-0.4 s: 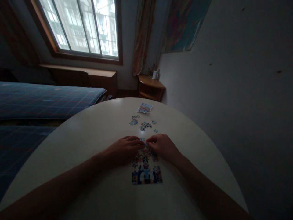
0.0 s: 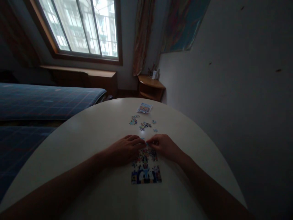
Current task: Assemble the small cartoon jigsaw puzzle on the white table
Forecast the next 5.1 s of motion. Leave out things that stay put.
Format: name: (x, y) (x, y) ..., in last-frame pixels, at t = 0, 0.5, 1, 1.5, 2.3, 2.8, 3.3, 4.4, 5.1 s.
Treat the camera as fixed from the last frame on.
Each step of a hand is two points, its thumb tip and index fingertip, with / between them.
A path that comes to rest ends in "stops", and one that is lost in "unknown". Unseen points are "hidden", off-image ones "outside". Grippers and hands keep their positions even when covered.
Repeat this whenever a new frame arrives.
left hand: (138, 152)/(147, 147) (139, 153)/(148, 148) (139, 153)/(148, 149) (139, 154)/(148, 149) (139, 155)/(148, 148) (139, 155)/(149, 148) (134, 145)/(140, 144) (135, 143)/(140, 141) (132, 140)/(138, 138)
right hand: (151, 145)/(144, 144) (152, 144)/(150, 144) stops

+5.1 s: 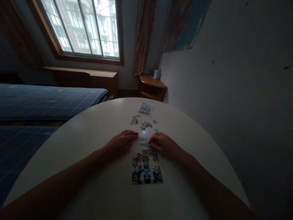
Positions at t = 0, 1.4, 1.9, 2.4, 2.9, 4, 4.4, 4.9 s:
left hand: (132, 139)/(139, 138) (135, 145)/(142, 139) (135, 144)/(142, 140) (136, 145)/(143, 140) (135, 143)/(142, 141) (135, 145)/(145, 140) (136, 144)/(142, 139) (136, 145)/(143, 145)
right hand: (150, 145)/(149, 145) (148, 145)/(148, 145) (149, 146)/(148, 145) (151, 146)/(151, 145) (152, 145)/(151, 144) (148, 145)/(145, 143) (147, 145)/(144, 142) (145, 139)/(142, 138)

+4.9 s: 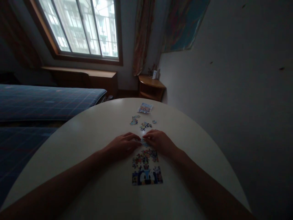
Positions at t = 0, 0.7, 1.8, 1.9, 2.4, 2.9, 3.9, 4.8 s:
left hand: (135, 146)/(143, 146) (136, 147)/(143, 146) (136, 146)/(143, 146) (136, 146)/(143, 145) (139, 146)/(143, 145) (139, 146)/(142, 146) (139, 147)/(142, 142) (132, 141)/(135, 139)
right hand: (145, 139)/(141, 139) (145, 142)/(143, 143) (148, 144)/(143, 144) (148, 145)/(144, 145) (148, 146)/(147, 146) (148, 145)/(147, 146) (148, 145)/(148, 147) (147, 144)/(145, 144)

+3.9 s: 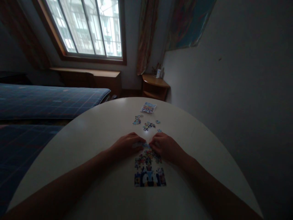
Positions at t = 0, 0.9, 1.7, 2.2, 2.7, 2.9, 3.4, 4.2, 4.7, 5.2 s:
left hand: (141, 147)/(145, 142) (135, 141)/(138, 139) (138, 143)/(141, 141) (138, 143)/(141, 142) (137, 142)/(141, 141) (139, 143)/(143, 143) (138, 143)/(142, 143) (139, 143)/(142, 143) (139, 142)/(140, 141) (138, 141)/(139, 140)
right hand: (151, 146)/(151, 147) (150, 144)/(148, 144) (150, 143)/(148, 143) (150, 145)/(149, 144) (148, 146)/(147, 144) (146, 148)/(145, 144) (146, 148)/(146, 146) (146, 146)/(145, 146) (146, 144)/(145, 142) (147, 145)/(145, 141)

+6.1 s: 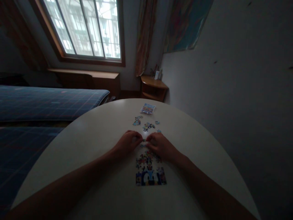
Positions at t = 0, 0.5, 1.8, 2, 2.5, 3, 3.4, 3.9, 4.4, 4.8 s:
blue puzzle edge piece: (135, 125) (135, 125) (135, 125) (135, 124) (135, 124) (134, 125) (135, 134) (136, 139) (137, 141) (138, 141)
left hand: (141, 139)/(142, 140) (143, 140)/(143, 140) (140, 139)/(143, 135) (135, 136)/(136, 125) (133, 136)/(135, 126) (135, 134)/(136, 125) (132, 137)/(134, 137) (134, 140)/(135, 138) (137, 143)/(137, 141) (137, 143)/(137, 144)
right hand: (147, 145)/(146, 142) (146, 140)/(146, 141) (148, 142)/(145, 140) (148, 141)/(145, 138) (148, 142)/(145, 139) (148, 143)/(146, 139) (149, 144)/(145, 139) (147, 142)/(145, 139) (144, 148)/(141, 143) (144, 151)/(141, 143)

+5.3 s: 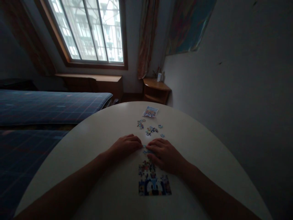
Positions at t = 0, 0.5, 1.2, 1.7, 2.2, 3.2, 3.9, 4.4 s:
multicolored puzzle piece: (141, 126) (139, 128) (139, 132) (139, 138) (143, 142) (145, 149) (142, 149) (141, 149)
left hand: (140, 147)/(142, 148) (140, 130)/(139, 128) (138, 133)/(137, 132) (137, 139)/(140, 138) (142, 142)/(141, 143) (142, 149)/(141, 152) (137, 149)/(139, 149) (137, 149)/(139, 150)
right hand: (148, 155)/(144, 149) (154, 142)/(151, 145) (155, 142)/(152, 146) (150, 146)/(147, 146) (150, 147)/(148, 143) (148, 151)/(145, 148) (147, 156)/(141, 148) (147, 158)/(141, 149)

